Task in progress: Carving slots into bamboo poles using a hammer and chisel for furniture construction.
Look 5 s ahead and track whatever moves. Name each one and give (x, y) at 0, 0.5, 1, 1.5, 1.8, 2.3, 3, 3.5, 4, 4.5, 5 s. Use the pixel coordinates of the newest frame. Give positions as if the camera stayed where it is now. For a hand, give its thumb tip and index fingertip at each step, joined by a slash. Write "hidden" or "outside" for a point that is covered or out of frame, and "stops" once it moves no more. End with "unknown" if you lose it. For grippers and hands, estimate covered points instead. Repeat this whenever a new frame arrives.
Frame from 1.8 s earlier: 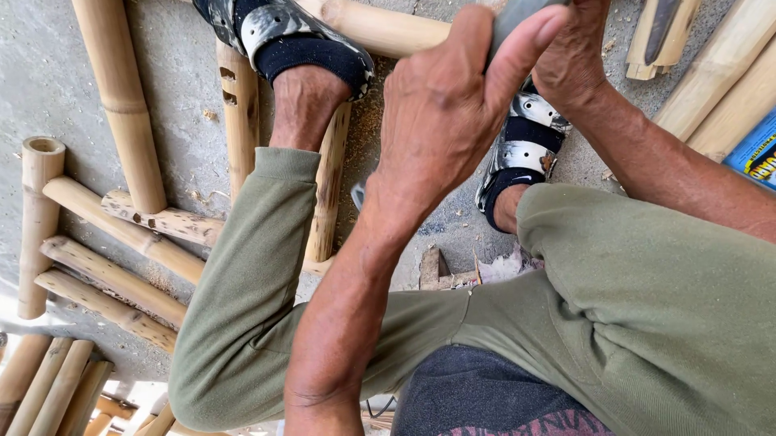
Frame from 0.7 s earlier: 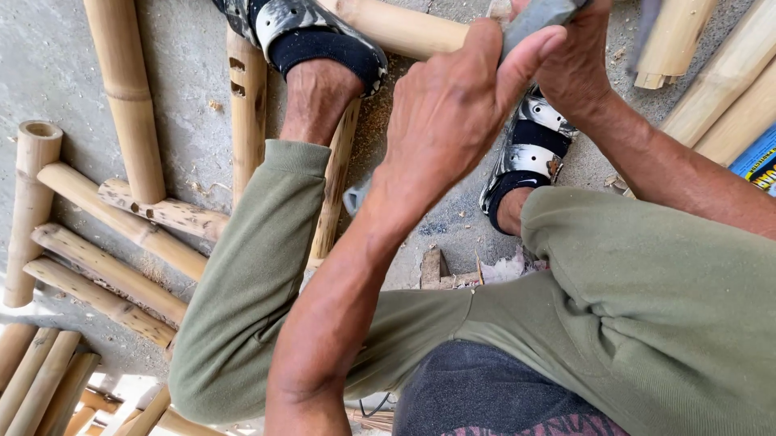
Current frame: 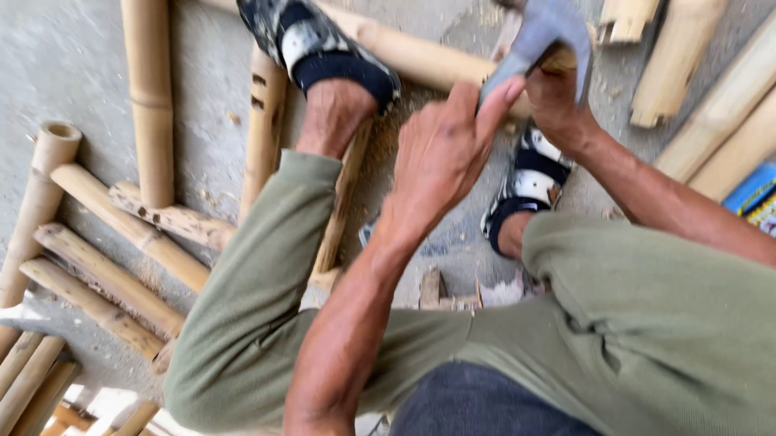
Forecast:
claw hammer: (521, 58) (441, 97) (443, 101) (455, 89) (498, 62) (510, 67) (466, 75) (502, 36) (500, 53) (499, 16) outside
wooden-handled chisel: (558, 61) (549, 30) (541, 36) (549, 32) (552, 26) (555, 16) (561, 2) (552, 13) (544, 23) (536, 33) (547, 32)
left hand: (516, 84)/(468, 112) (435, 134)/(423, 170) (438, 140)/(424, 177) (449, 133)/(437, 163) (493, 116)/(460, 145) (504, 126)/(468, 139) (460, 116)/(441, 146) (496, 73)/(468, 111) (492, 86)/(462, 120) (494, 56)/(464, 106) outside
right hand: (507, 21)/(513, 32) (526, 8)/(525, 46) (508, 25)/(517, 55) (496, 36)/(512, 55) (494, 43)/(495, 53) (473, 56)/(491, 62) (509, 12)/(530, 33) (496, 37)/(501, 39) (480, 47)/(500, 50) outside/(543, 6) (581, 9)/(545, 35)

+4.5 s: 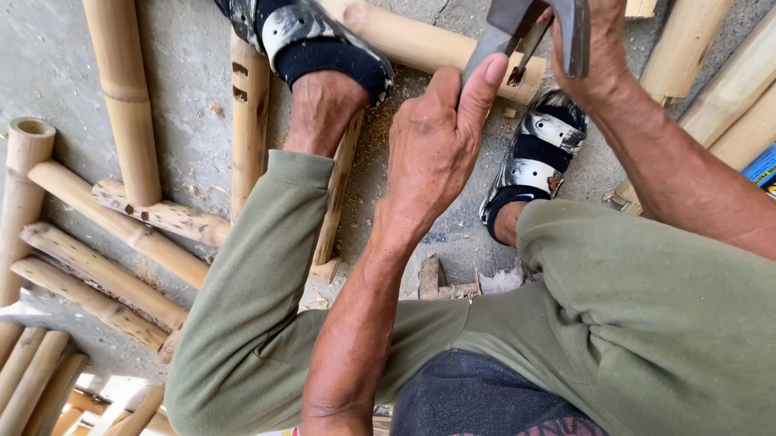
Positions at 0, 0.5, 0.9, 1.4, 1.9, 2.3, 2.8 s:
claw hammer: (501, 29) (549, 1) outside (493, 82) (401, 210) (415, 214) (490, 124)
wooden-handled chisel: (536, 39) (548, 39) (558, 40) (571, 41) (474, 172) (478, 174) hidden
left hand: (495, 72)/(463, 118) outside/(539, 3) (570, 12)/(507, 25) (489, 130)/(458, 149) (428, 219)/(418, 222) (444, 224)/(432, 224) (499, 176)/(456, 188)
right hand: outside/(544, 11) (583, 17)/(546, 40) (548, 21)/(535, 26) (504, 59)/(502, 51) (440, 168)/(479, 164) (445, 166)/(485, 162) (469, 96)/(483, 94)

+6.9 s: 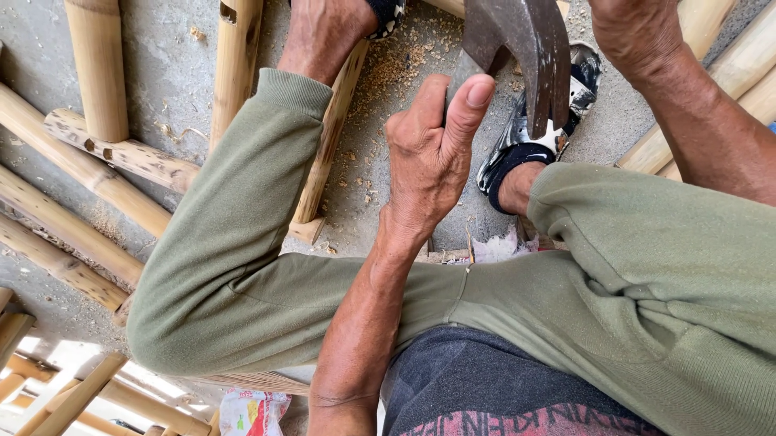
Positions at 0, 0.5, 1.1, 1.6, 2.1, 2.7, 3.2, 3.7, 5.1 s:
claw hammer: (487, 46) (493, 48) (573, 11) (570, 2) (455, 91) (421, 134) (431, 136) (438, 136) (525, 102)
wooden-handled chisel: hidden hidden hidden hidden hidden (502, 130) (516, 123) (521, 117) hidden
left hand: (484, 89)/(455, 122) (490, 89)/(459, 124) (592, 45)/(543, 37) (595, 41)/(544, 28) (450, 132)/(437, 161) (420, 159)/(413, 190) (429, 159)/(416, 191) (436, 159)/(422, 191) (552, 131)/(492, 127)

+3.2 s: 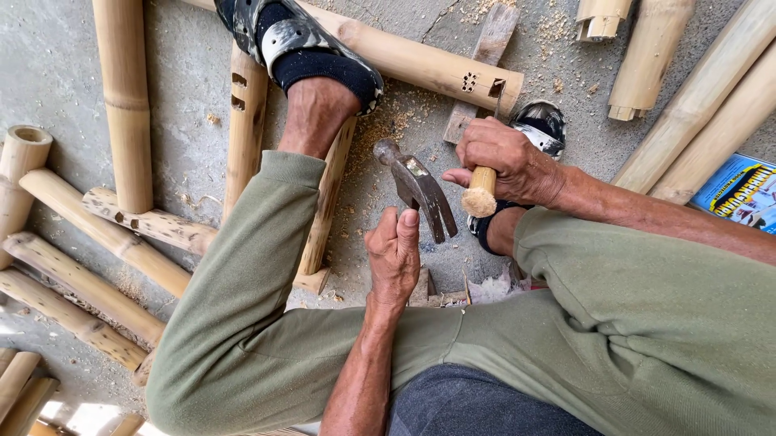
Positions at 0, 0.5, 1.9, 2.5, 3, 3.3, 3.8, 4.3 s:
claw hammer: (412, 191) (418, 191) (476, 169) (430, 169) (424, 179) (437, 185) (455, 179) (424, 175)
left hand: (411, 213)/(404, 240) (417, 212)/(410, 239) (499, 194)/(456, 187) (440, 220)/(439, 195) (427, 218)/(418, 230) (444, 216)/(435, 208) (458, 206)/(449, 212) (432, 214)/(423, 219)
right hand: (448, 185)/(472, 170) (450, 175)/(473, 162) (483, 116)/(504, 117) (542, 65)/(549, 63) unknown

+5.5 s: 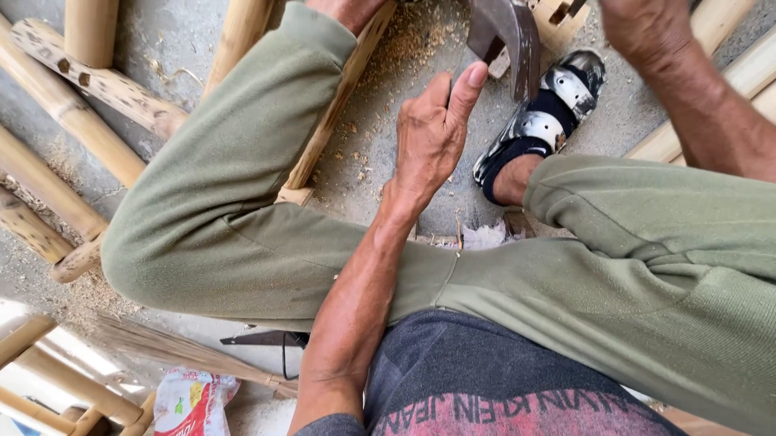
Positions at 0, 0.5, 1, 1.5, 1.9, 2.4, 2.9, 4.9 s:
claw hammer: (487, 44) (512, 32) (553, 45) (529, 33) (475, 3) outside outside (440, 24)
left hand: (476, 78)/(453, 117) (499, 82)/(508, 56) (536, 83)/(538, 66) (513, 78)/(489, 113) (466, 27)/(457, 81) outside/(486, 40) (459, 28)/(437, 55) (453, 46)/(442, 73)

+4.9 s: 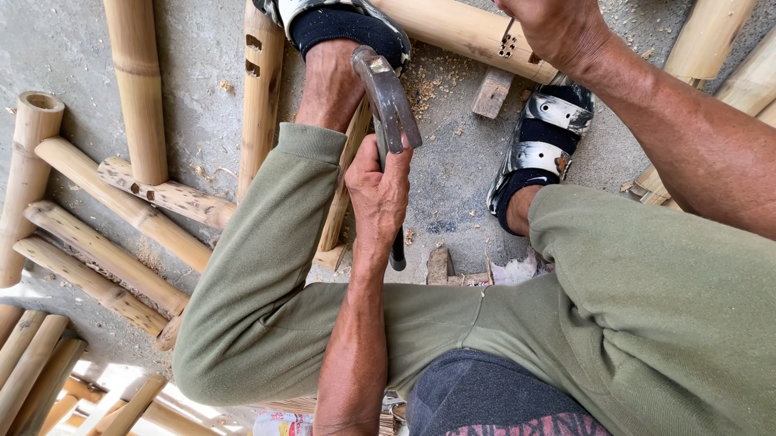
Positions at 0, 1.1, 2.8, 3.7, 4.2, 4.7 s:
claw hammer: (388, 121) (420, 97) (418, 105) (403, 128) (499, 128) (407, 147)
wooden-handled chisel: (510, 24) hidden hidden outside (516, 18) (517, 36)
left hand: (403, 140)/(403, 157) (415, 140)/(417, 169) (418, 153)/(425, 169) (399, 168)/(408, 189) (501, 189)/(467, 155) (404, 183)/(415, 203)

